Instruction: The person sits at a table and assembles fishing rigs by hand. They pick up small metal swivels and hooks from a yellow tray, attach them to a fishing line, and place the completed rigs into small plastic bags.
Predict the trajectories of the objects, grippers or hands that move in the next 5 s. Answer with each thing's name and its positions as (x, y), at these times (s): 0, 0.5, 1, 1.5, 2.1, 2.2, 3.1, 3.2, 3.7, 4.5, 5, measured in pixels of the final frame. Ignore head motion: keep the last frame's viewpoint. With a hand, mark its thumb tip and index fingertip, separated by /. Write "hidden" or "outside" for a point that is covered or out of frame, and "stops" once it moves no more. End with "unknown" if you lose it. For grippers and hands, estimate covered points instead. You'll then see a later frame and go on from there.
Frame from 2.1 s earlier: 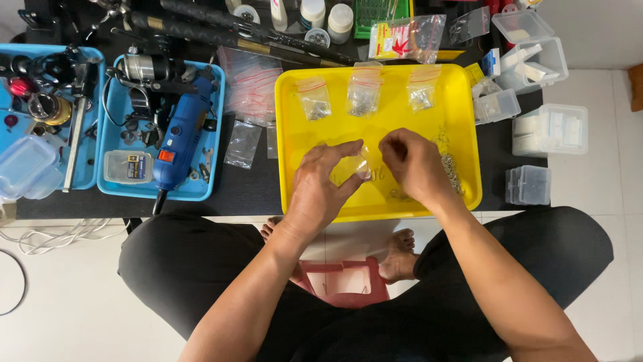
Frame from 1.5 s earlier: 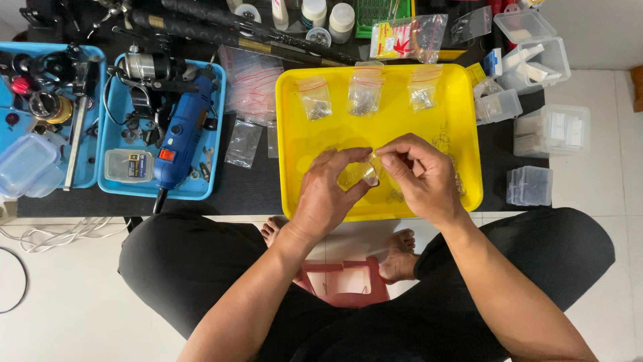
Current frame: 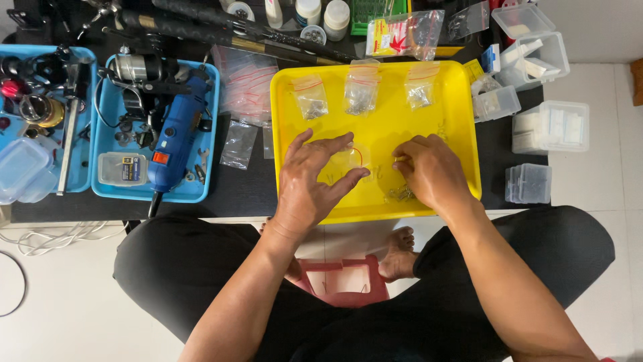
left hand: (364, 171)/(352, 138) (374, 178)/(364, 145) (366, 171)/(353, 137) (365, 172)/(355, 138) (370, 174)/(359, 140) (370, 176)/(362, 143) (358, 166)/(346, 131) (359, 166)/(346, 131) (372, 177)/(362, 142) (362, 170)/(348, 131) (365, 170)/(354, 134)
right hand: (398, 159)/(397, 150) (387, 162)/(381, 157) (383, 170)/(380, 161) (389, 166)/(388, 157) (392, 158)/(390, 152) (387, 162)/(387, 157) (379, 174)/(372, 165) (380, 174)/(377, 163) (374, 163)/(373, 156) (378, 171)/(377, 167) (381, 151)/(371, 144)

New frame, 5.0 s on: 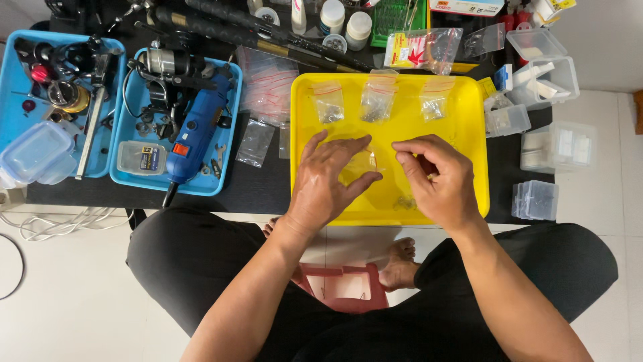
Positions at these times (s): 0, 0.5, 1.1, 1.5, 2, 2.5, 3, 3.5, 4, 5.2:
small clear zip bag with red seal: (362, 161) (348, 149) (351, 154) (363, 163) (340, 144) (352, 156) (338, 141) (341, 148) (357, 162) (355, 159)
left hand: (379, 175)/(371, 140) (364, 160)/(352, 127) (369, 166)/(357, 131) (381, 177)/(373, 142) (356, 155)/(343, 119) (371, 170)/(358, 133) (360, 155)/(345, 124) (358, 159)/(346, 124) (375, 176)/(366, 140) (375, 173)/(365, 136)
right hand: (397, 157)/(388, 149) (365, 183)/(363, 175) (383, 184)/(378, 176) (385, 161)/(387, 156) (359, 182)/(357, 172) (390, 154)/(393, 151) (373, 162)/(368, 156) (367, 182)/(362, 180) (383, 159)/(377, 153) (382, 152)/(376, 147)

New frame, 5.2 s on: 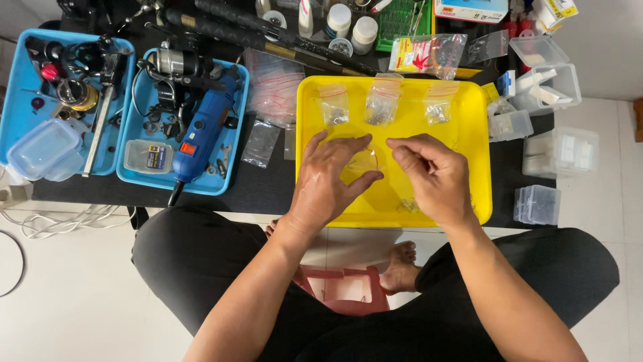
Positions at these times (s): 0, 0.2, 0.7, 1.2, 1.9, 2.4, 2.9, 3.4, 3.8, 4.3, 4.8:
small clear zip bag with red seal: (363, 160) (340, 138) (335, 135) (374, 169) (385, 190) (394, 200) (395, 161) (384, 106) stops
left hand: (381, 174)/(373, 137) (363, 157)/(346, 121) (355, 149)/(338, 111) (391, 187)/(384, 148) (393, 185)/(391, 176) (399, 183)/(399, 180) (371, 156)/(377, 153) (274, 95)/(276, 87) (295, 111)/(289, 102) (320, 122)/(316, 110) (320, 132)/(314, 122)
right hand: (389, 153)/(384, 148) (367, 165)/(364, 158) (351, 187)/(351, 183) (405, 166)/(405, 159) (404, 186)/(399, 172) (406, 187)/(411, 171) (408, 150)/(413, 136) (403, 105)/(410, 89) (455, 129)/(455, 121) (463, 152)/(457, 150) (449, 158)/(447, 157)

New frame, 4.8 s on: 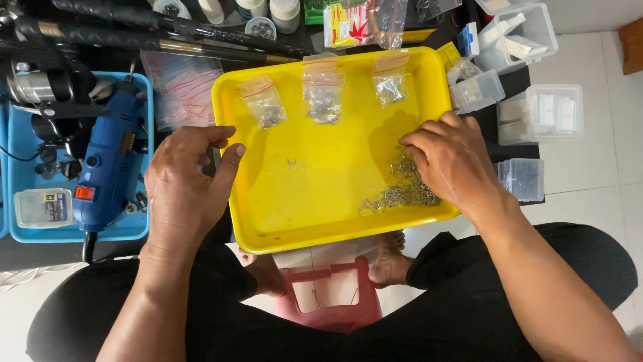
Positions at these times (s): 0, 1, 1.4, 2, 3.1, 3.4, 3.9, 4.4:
left hand: (239, 147)/(228, 136) (271, 163)/(270, 148) (275, 176)/(283, 158) (291, 179)/(304, 162) (259, 163)/(275, 150) (257, 161)/(272, 145) (266, 181)/(277, 168) (265, 192)/(274, 178)
right hand: (408, 146)/(407, 143) (329, 148)/(326, 144) (324, 141)/(321, 136) (321, 152)/(324, 146) (305, 139)/(313, 136) (302, 137)/(311, 147) (306, 166)/(296, 160) (326, 169)/(320, 166)

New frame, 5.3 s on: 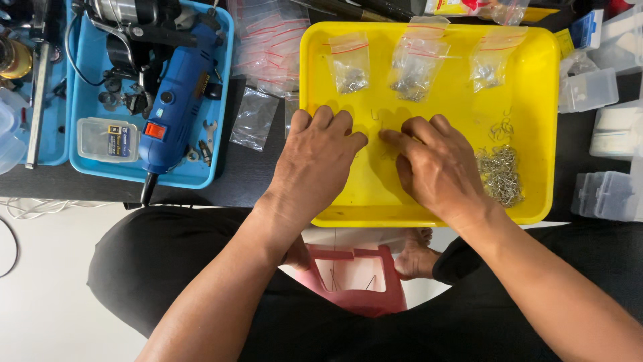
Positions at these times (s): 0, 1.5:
left hand: (335, 155)/(355, 144) (366, 158)/(370, 166)
right hand: (402, 149)/(386, 139) (410, 166)/(403, 160)

